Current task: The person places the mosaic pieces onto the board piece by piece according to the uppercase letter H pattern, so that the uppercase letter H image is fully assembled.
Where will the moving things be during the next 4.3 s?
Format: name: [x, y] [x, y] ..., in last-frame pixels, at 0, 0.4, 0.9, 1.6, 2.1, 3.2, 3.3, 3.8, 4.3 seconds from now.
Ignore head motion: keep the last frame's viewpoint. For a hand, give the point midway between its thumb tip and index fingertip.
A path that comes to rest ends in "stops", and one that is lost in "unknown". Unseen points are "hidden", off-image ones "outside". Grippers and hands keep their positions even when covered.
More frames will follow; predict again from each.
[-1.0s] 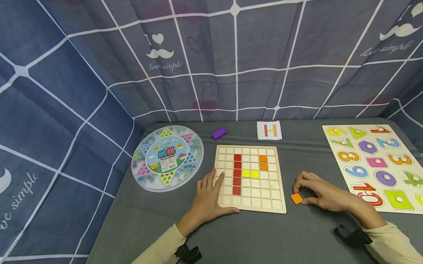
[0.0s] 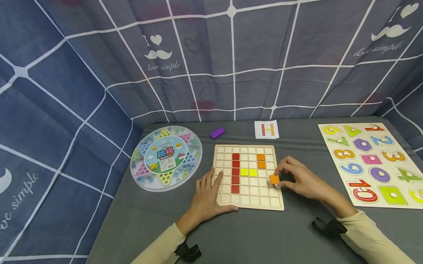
orange square mosaic tile: [274, 179] [263, 172] stops
right hand: [277, 183] [266, 176] [265, 176] [265, 175] [276, 175] [303, 187] [302, 186] [297, 178] [296, 178]

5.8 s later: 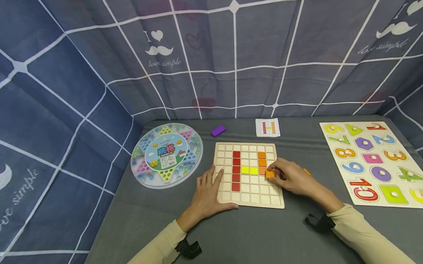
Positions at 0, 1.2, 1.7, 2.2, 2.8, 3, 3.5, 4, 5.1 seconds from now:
orange square mosaic tile: [270, 174] [263, 178] stops
right hand: [270, 177] [262, 182] [263, 178] [265, 178] [296, 173] [302, 176] [302, 172] [301, 176] [301, 177]

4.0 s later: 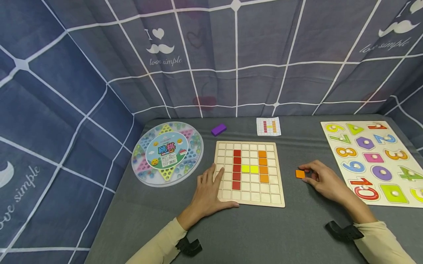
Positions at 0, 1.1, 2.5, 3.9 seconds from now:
orange square mosaic tile: [300, 174] [300, 174] [265, 186] hidden
right hand: [301, 175] [301, 176] [266, 190] unknown

